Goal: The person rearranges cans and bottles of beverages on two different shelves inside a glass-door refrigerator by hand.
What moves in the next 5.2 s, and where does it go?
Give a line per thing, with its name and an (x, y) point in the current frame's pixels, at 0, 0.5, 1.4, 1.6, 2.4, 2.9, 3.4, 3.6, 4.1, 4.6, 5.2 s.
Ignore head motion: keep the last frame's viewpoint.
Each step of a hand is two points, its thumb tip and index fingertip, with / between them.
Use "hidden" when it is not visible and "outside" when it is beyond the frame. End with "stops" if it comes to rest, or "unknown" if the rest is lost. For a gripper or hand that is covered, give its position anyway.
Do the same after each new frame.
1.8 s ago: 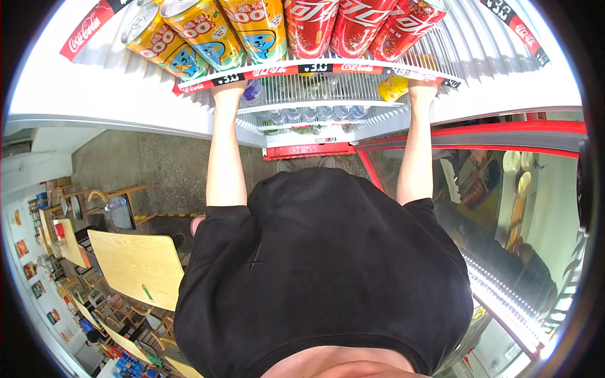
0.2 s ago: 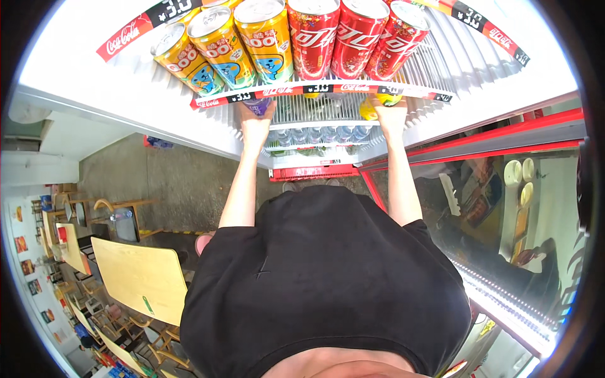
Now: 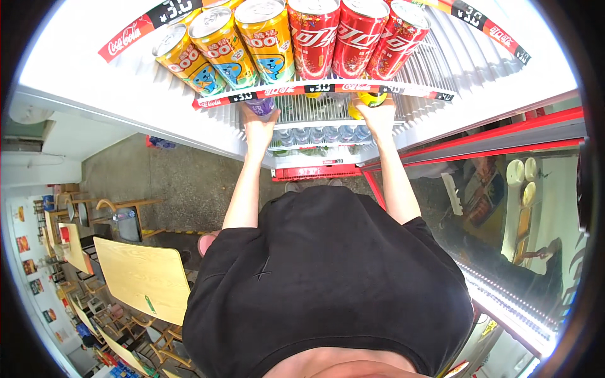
yellow drink bottle: (368, 101) (357, 111) (300, 132) (295, 131) (288, 102) (297, 107) (284, 110) (278, 108) (267, 108) (265, 108) (260, 109)
left hand: (278, 110)/(246, 95) (280, 117)/(254, 104) (281, 103)/(265, 100) (281, 102)/(265, 105) (274, 105)/(257, 97) (277, 102)/(258, 95) (267, 109)/(258, 100) (276, 115)/(261, 101) (285, 115)/(277, 101) (280, 115)/(274, 106) (276, 117)/(270, 105)
right hand: (353, 98)/(367, 89) (339, 121)/(353, 101) (294, 149)/(292, 118) (293, 146)/(288, 114) (278, 118)/(284, 101) (291, 120)/(304, 97) (289, 126)/(292, 101) (287, 123)/(289, 102) (285, 123)/(282, 102) (285, 127)/(285, 102) (286, 126)/(279, 103)

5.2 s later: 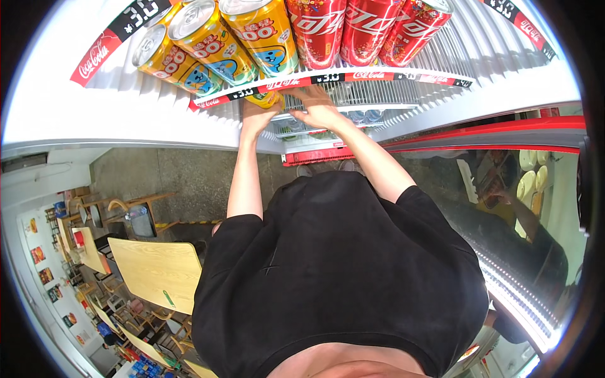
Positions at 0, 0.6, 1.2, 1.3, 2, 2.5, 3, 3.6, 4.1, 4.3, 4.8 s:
yellow drink bottle: (264, 97) (264, 96) (257, 98) (258, 97) (255, 98) (254, 99) stops
left hand: (282, 105)/(274, 92) (281, 102)/(272, 91) (279, 100)/(247, 90) (277, 101)/(246, 92) (274, 97)/(247, 91) (273, 102)/(248, 97) (269, 103)/(239, 97) stops
right hand: (292, 113)/(283, 90) (291, 116)/(279, 90) (293, 115)/(281, 90) (293, 115)/(281, 91) (295, 129)/(283, 105) (301, 122)/(298, 109) (336, 104)/(344, 94) (337, 77)/(353, 65) stops

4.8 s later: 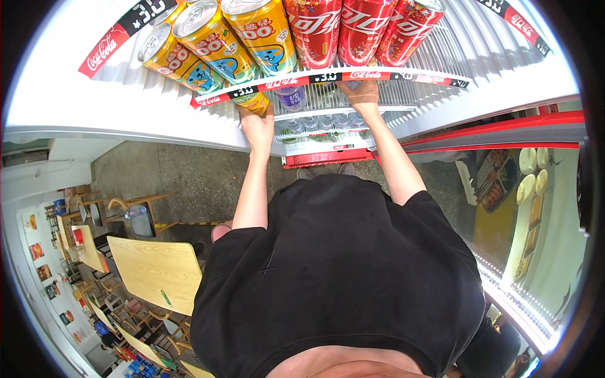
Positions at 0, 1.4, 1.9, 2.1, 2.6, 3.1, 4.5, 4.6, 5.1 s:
purple-label bottle: (290, 96) (289, 98) (289, 90) (289, 92) (289, 91) (292, 91) (302, 94) stops
left hand: (271, 103)/(240, 97) (302, 109)/(273, 91) (308, 96)/(287, 75) (309, 99)/(291, 80) stops

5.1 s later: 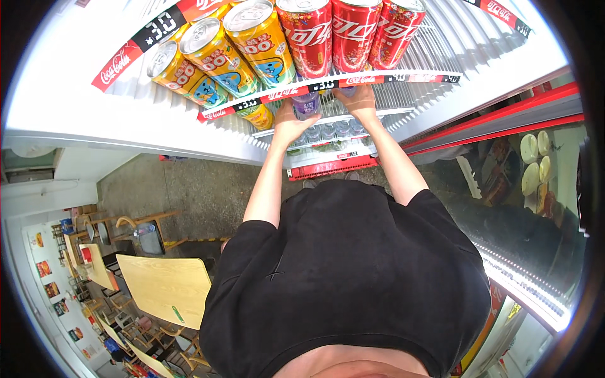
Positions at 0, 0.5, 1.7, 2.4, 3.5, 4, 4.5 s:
purple-label bottle: (305, 104) (306, 105) (307, 105) (306, 106) (295, 106) (289, 108) (289, 106)
purple-label bottle: (348, 90) (350, 90) (352, 90) (351, 96) (339, 98) (328, 101) (328, 99)
left hand: (318, 118)/(297, 94) (320, 118)/(299, 94) (320, 118)/(302, 94) (319, 122)/(301, 95) (315, 114)/(284, 101) (307, 115)/(277, 102) (306, 115)/(276, 101)
right hand: (334, 92)/(353, 73) (335, 92)/(352, 74) (338, 96)/(363, 83) (337, 102)/(360, 90) (326, 110)/(348, 95) (318, 116)/(337, 93) (330, 116)/(339, 97)

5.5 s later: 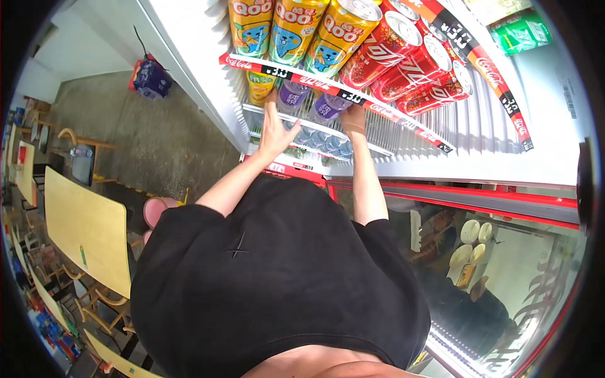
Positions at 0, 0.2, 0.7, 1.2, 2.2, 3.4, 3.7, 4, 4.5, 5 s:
left hand: (295, 120)/(272, 93) (298, 139)/(287, 113) (325, 126)/(307, 90) (332, 118)/(319, 90) (333, 125)/(321, 100) (335, 126)/(323, 100) (332, 122)/(316, 94) (331, 120)/(314, 91) stops
right hand: (336, 106)/(341, 96) (333, 103)/(337, 92) (332, 103)/(334, 97) (332, 125)/(344, 110) (336, 126)/(353, 115) (369, 118)/(362, 121) (362, 120)/(361, 119) (333, 125)/(356, 112) stops

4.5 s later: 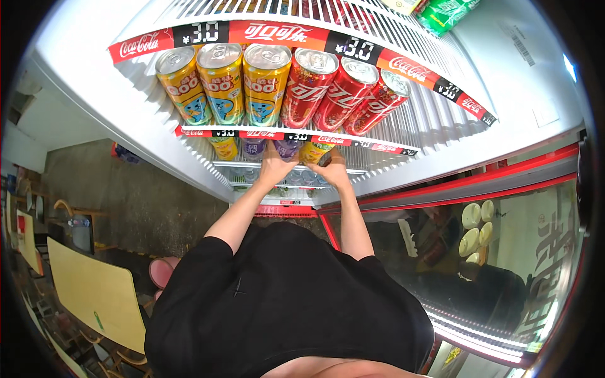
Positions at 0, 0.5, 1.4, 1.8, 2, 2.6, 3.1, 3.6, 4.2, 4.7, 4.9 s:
yellow drink bottle: hidden hidden hidden hidden hidden (337, 147) (337, 148) (364, 147) (370, 147) (363, 147) (363, 147)
left hand: (298, 156)/(271, 133) (298, 155)/(272, 132) (296, 156)/(269, 130) (295, 157)/(272, 133) (295, 156)/(274, 132) (292, 155)/(270, 130) (293, 156)/(269, 130) (296, 156)/(265, 131) (302, 160)/(280, 131) (280, 147)/(275, 131) (277, 140)/(275, 128)
right hand: (307, 165)/(319, 146) (305, 162)/(319, 146) (328, 148)/(332, 139) (324, 133)/(330, 126) (322, 134)/(328, 127) (321, 155)/(338, 144) (322, 157)/(340, 149) (346, 153)/(364, 151) (344, 151)/(342, 148) (319, 134)/(323, 122) (314, 135)/(319, 121)

